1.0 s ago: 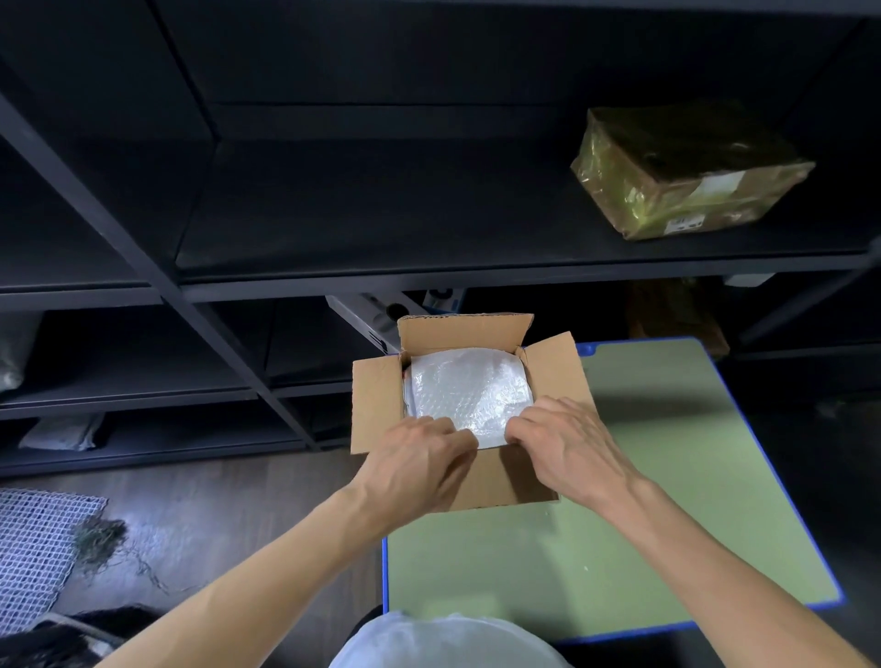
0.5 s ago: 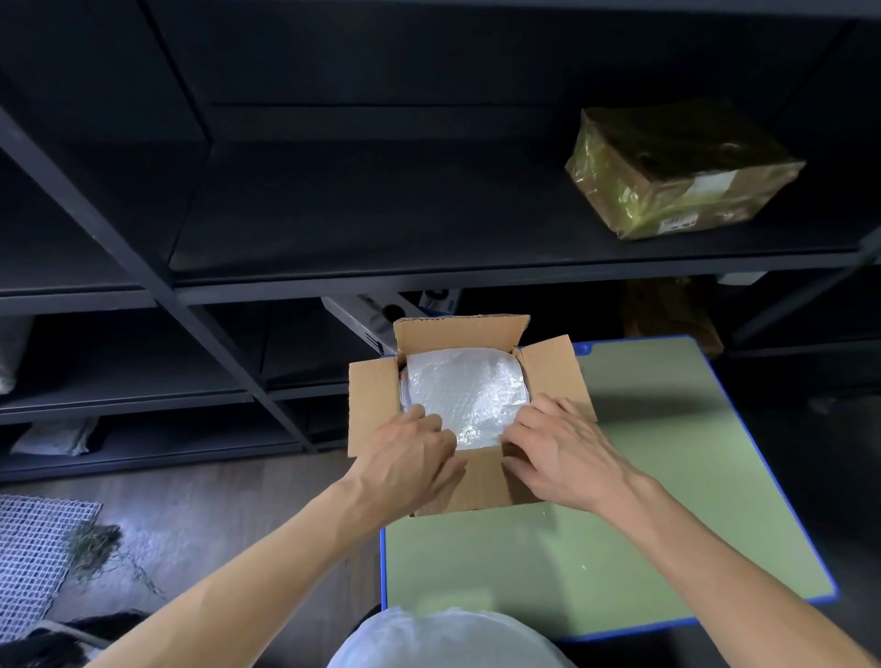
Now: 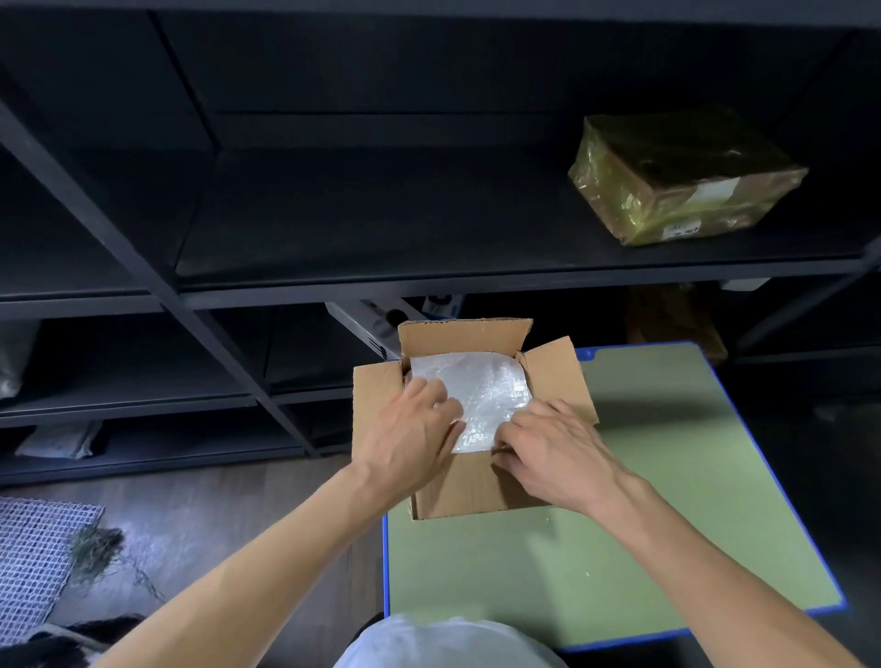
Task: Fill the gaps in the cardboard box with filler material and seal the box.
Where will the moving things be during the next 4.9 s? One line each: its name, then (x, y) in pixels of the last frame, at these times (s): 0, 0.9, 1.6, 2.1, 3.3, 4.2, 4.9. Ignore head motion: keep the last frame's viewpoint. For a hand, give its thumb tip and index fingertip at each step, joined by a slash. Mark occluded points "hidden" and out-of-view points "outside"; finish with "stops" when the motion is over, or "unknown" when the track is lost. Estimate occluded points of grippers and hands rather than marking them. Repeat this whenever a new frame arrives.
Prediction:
small brown cardboard box: (472, 416) (470, 416) (477, 418) (472, 416) (466, 433) (470, 411) (477, 410)
left hand: (463, 418)/(452, 419) (423, 431)/(419, 390) (409, 398)/(412, 369) (483, 412)/(474, 394) (487, 526)/(477, 449) (448, 399)/(446, 383) (450, 377)/(444, 384)
right hand: (491, 450)/(501, 446) (520, 423)/(521, 428) (552, 387)/(533, 371) (502, 414)/(489, 389) (499, 410)/(485, 388) (513, 413)/(499, 387) (495, 439)/(500, 381)

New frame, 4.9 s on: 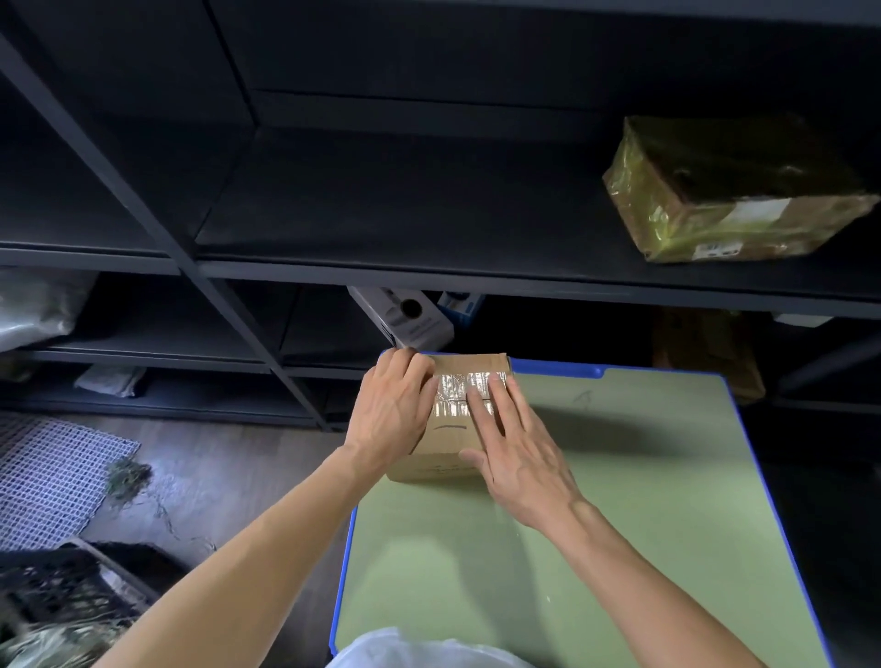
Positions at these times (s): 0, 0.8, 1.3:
left hand: (428, 376)/(422, 382) (436, 385)/(423, 355) (429, 405)/(424, 371)

